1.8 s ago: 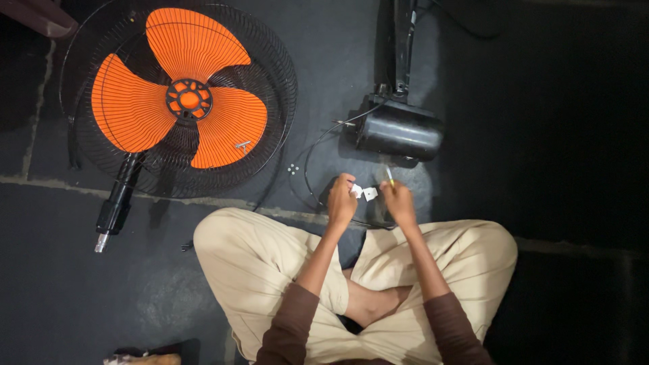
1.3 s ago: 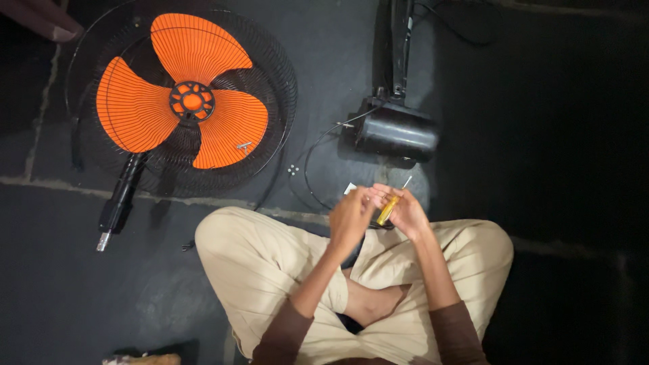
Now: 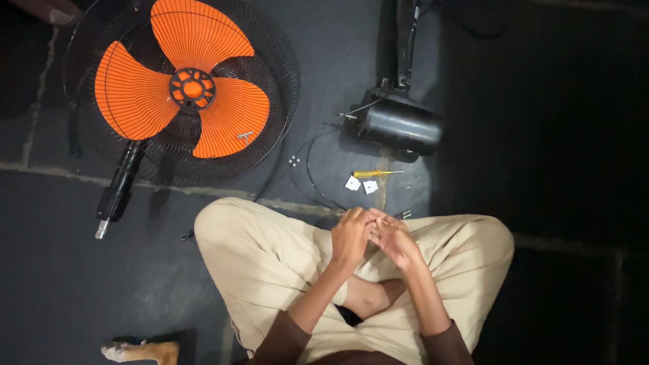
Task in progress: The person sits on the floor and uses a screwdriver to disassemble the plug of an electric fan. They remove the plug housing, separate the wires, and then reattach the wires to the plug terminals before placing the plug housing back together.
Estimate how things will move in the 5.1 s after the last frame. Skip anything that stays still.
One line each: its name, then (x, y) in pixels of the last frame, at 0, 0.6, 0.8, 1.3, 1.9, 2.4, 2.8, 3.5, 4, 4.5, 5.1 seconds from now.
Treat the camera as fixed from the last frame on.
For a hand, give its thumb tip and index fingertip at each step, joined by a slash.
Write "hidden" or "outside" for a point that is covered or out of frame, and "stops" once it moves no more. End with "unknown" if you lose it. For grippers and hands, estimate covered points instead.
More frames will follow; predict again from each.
left hand: (374, 222)/(371, 219) (369, 204)/(369, 205) (372, 201)/(372, 202) (375, 202)/(373, 201) (377, 203)/(375, 203) (376, 203)/(375, 204) (378, 206)/(378, 206) (375, 209)/(376, 212) (374, 207)/(375, 211) (377, 207)/(377, 208) (379, 206)/(377, 203)
right hand: (378, 220)/(369, 210) (389, 205)/(382, 200) (392, 198)/(388, 198) (386, 200)/(380, 195) (386, 201)/(383, 200) (386, 201)/(381, 201) (385, 207)/(382, 205) (383, 211)/(380, 209) (382, 209)/(381, 206) (385, 204)/(386, 206) (384, 204)/(386, 206)

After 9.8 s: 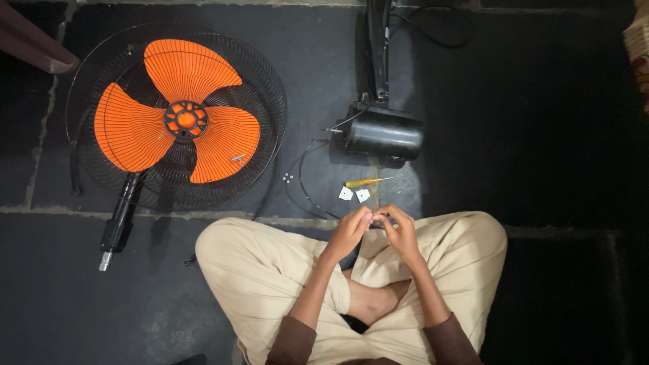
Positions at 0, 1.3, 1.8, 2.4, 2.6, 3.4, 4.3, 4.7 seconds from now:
left hand: (368, 215)/(368, 220) (365, 212)/(366, 219) (364, 212)/(365, 219) (365, 213)/(364, 218) (365, 214)/(364, 218) (366, 214)/(365, 218) (387, 228)/(384, 227) (390, 229)/(385, 226)
right hand: (380, 218)/(379, 214) (372, 216)/(372, 212) (374, 216)/(375, 210) (372, 218)/(375, 215) (377, 210)/(380, 214) (372, 218)/(375, 215) (391, 226)/(396, 218) (394, 227)/(397, 222)

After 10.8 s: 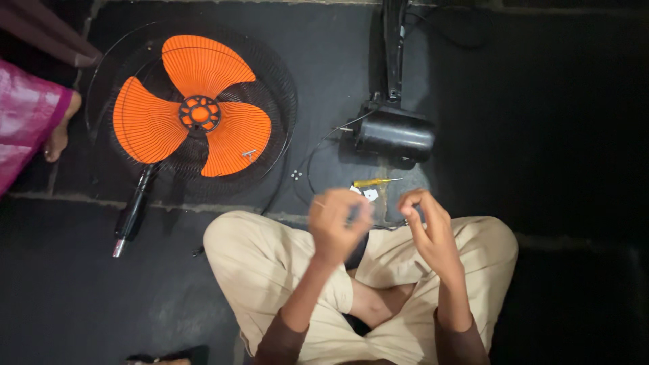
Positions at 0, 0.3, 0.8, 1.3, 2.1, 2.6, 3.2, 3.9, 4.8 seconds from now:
yellow screwdriver: (374, 181) (374, 181) (374, 181) (372, 186) (441, 185) (443, 181) (459, 243) (433, 258) (414, 269)
black power cord with plug pins: (309, 180) (309, 180) (309, 180) (309, 180) (312, 184) (309, 186) (321, 192) (316, 188) (313, 185)
left hand: (366, 207)/(361, 203) (297, 187)/(295, 188) (289, 190)/(287, 188) (292, 190)/(287, 190) (377, 212)/(375, 212) (404, 213)/(396, 212) (385, 229)/(391, 228) (379, 231)/(383, 225) (373, 240)/(369, 238)
right hand: (405, 208)/(406, 209) (404, 185)/(410, 179) (395, 187)/(399, 183) (387, 194)/(375, 171) (428, 181)/(432, 176) (447, 181)/(440, 173) (463, 253)/(462, 231) (430, 269)/(439, 247) (416, 281)/(413, 257)

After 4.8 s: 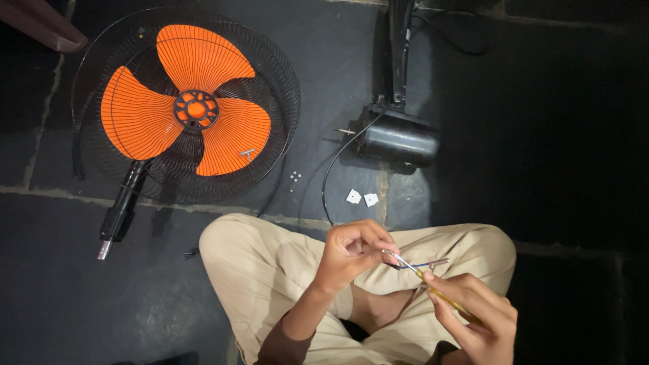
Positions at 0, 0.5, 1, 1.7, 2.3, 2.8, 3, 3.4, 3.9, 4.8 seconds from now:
yellow screwdriver: (434, 287) (431, 283) (434, 279) (431, 274) (430, 274) (425, 271) (440, 272) (436, 285) (430, 278) (432, 279)
left hand: (389, 253)/(385, 250) (394, 258)/(390, 257) (392, 257)/(398, 256) (385, 242)/(391, 244) (387, 244)/(390, 239) (391, 242)/(401, 228) (389, 242)/(394, 237) (391, 239)/(395, 232) (394, 241)/(398, 235) (392, 241)/(400, 240)
right hand: (433, 297)/(431, 273) (424, 293)/(423, 265) (431, 283)/(421, 269) (422, 276)/(422, 256) (422, 277)/(421, 256) (418, 278)/(418, 251) (441, 287)/(437, 256) (432, 297)/(429, 266) (431, 290)/(426, 262) (430, 289)/(426, 262)

